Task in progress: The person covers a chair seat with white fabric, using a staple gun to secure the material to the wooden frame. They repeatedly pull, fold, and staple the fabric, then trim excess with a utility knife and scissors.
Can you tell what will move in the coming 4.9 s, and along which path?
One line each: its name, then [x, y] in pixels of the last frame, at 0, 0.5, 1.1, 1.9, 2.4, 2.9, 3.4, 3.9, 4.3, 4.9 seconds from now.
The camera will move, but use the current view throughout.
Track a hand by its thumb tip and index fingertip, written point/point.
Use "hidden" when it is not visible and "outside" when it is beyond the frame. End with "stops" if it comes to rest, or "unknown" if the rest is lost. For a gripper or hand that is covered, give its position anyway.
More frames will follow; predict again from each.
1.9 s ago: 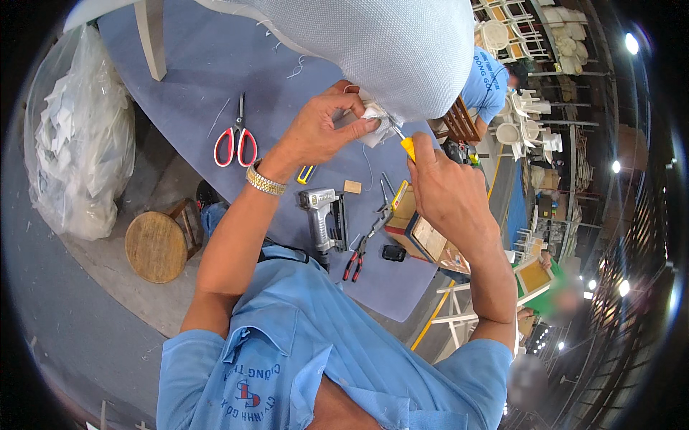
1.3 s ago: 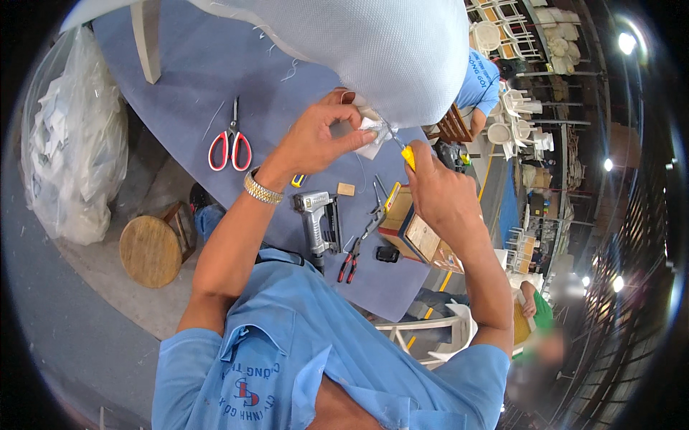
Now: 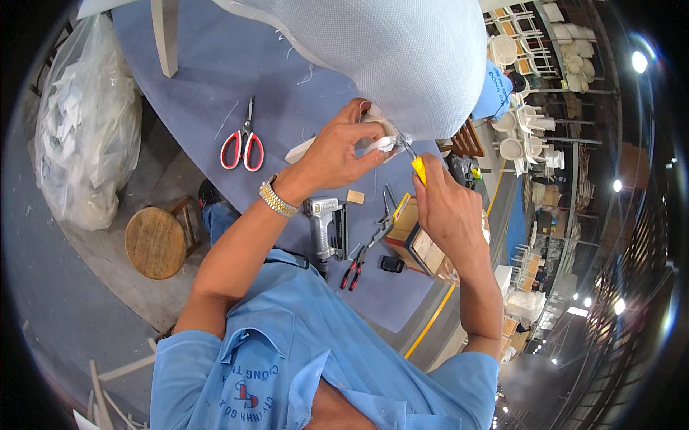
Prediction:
wooden chair with white fabric seat: [398, 54] [398, 54] [398, 54] [398, 54] [398, 54] outside [359, 2] outside outside outside
yellow utility knife: [419, 169] [417, 168] [447, 200] [358, 220] stops
white fabric scrap: [381, 144] [376, 145] [350, 158] [209, 185] hidden hidden hidden hidden hidden hidden
red and white handled scissors: [244, 141] [244, 141] [244, 141] [244, 141] [244, 141] [239, 147] [344, 236] [342, 205] [341, 180] [341, 180]
left hand: [383, 156]/[387, 142] [381, 156]/[377, 145] [354, 165]/[353, 157] [205, 187]/[205, 182] [59, 96]/[53, 99] [149, 39]/[152, 37] [139, 26]/[148, 26] unknown
right hand: [417, 181]/[427, 163] [422, 180]/[431, 174] [432, 203]/[442, 176] [356, 167]/[359, 158] [345, 178]/[349, 172] [233, 175]/[249, 168] [329, 245]/[341, 242] [474, 55]/[464, 51] [494, 4]/[488, 8] [500, 67]/[514, 75]

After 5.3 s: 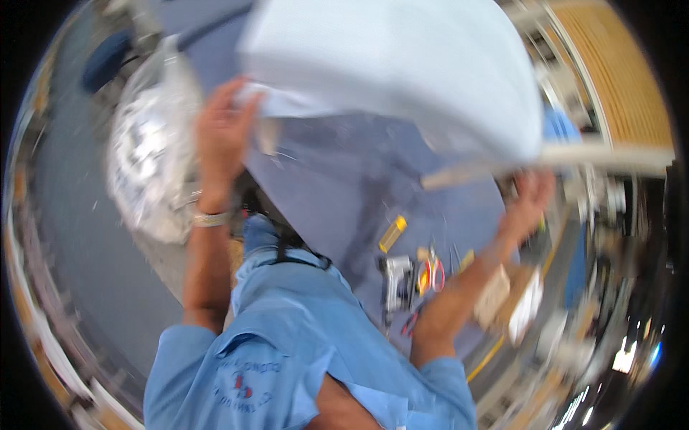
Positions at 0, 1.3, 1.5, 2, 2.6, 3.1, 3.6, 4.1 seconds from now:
wooden chair with white fabric seat: [415, 70] [404, 36] stops
yellow utility knife: [424, 275] [432, 272] [452, 268] [280, 157] [284, 108] [284, 105] [284, 106] [296, 105]
left hand: [255, 99]/[246, 82] [261, 89]/[274, 89] [264, 87]/[278, 94] [271, 94]/[284, 87] [268, 94]/[284, 85] [267, 96]/[281, 84] [269, 100]/[282, 93] [280, 105]/[284, 98]
right hand: [529, 179]/[542, 173] [429, 274]/[434, 278] [455, 265]/[457, 261] [314, 177]/[328, 148] [324, 121]/[330, 97] [324, 119]/[332, 105] [325, 119]/[335, 109] [334, 118]/[341, 103]

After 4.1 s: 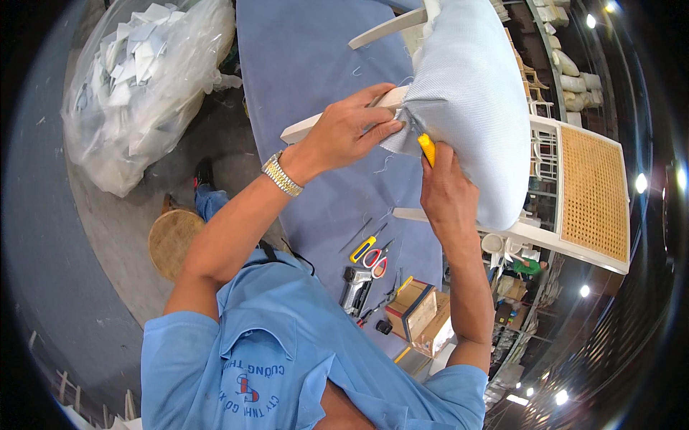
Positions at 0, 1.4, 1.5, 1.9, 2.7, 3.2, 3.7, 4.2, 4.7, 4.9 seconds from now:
yellow utility knife: [427, 148] [431, 164] [438, 170] [359, 227] [355, 236] [353, 225] [330, 221] [326, 205] [310, 215] [330, 231]
red and black pliers: [366, 316] [366, 316] [366, 316] [366, 316] [353, 323] [379, 252] [366, 243] [359, 232] [308, 301] [272, 324]
small blade segment: hidden hidden hidden hidden hidden hidden hidden hidden [324, 292] [285, 323]
left hand: [395, 129]/[393, 122] [392, 131]/[390, 123] [393, 125]/[391, 120] [338, 198]/[342, 196] [361, 235]/[346, 242] [362, 227]/[342, 231] [341, 222]/[320, 228] [333, 202]/[315, 211] [318, 217]/[303, 220] [336, 235]/[324, 235]
right hand: [423, 161]/[437, 155] [424, 174]/[438, 165] [428, 180]/[441, 169] [365, 225]/[368, 215] [350, 324]/[354, 323] [365, 257]/[372, 241] [352, 246]/[358, 229] [344, 232]/[348, 223] [300, 292]/[300, 293] [267, 316]/[266, 318]

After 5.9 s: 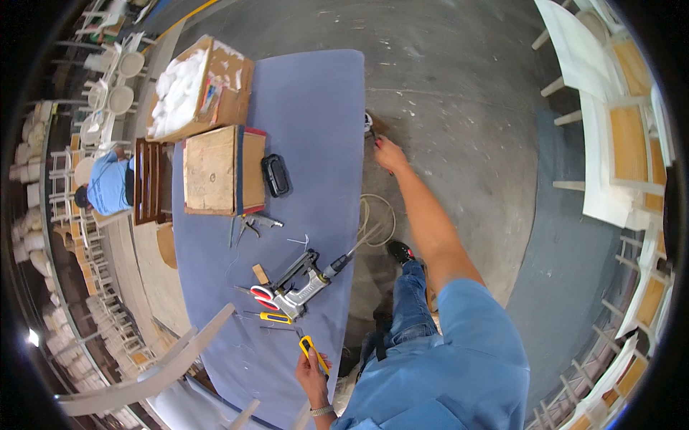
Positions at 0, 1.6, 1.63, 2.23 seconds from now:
yellow utility knife: [310, 352] [288, 415] [285, 418] [271, 403]
red and black pliers: [377, 140] outside outside hidden
left hand: [311, 351]/[317, 349] outside stops
right hand: [376, 149]/[379, 140] [278, 417]/[279, 411] [276, 420]/[276, 414] [268, 407]/[262, 401]

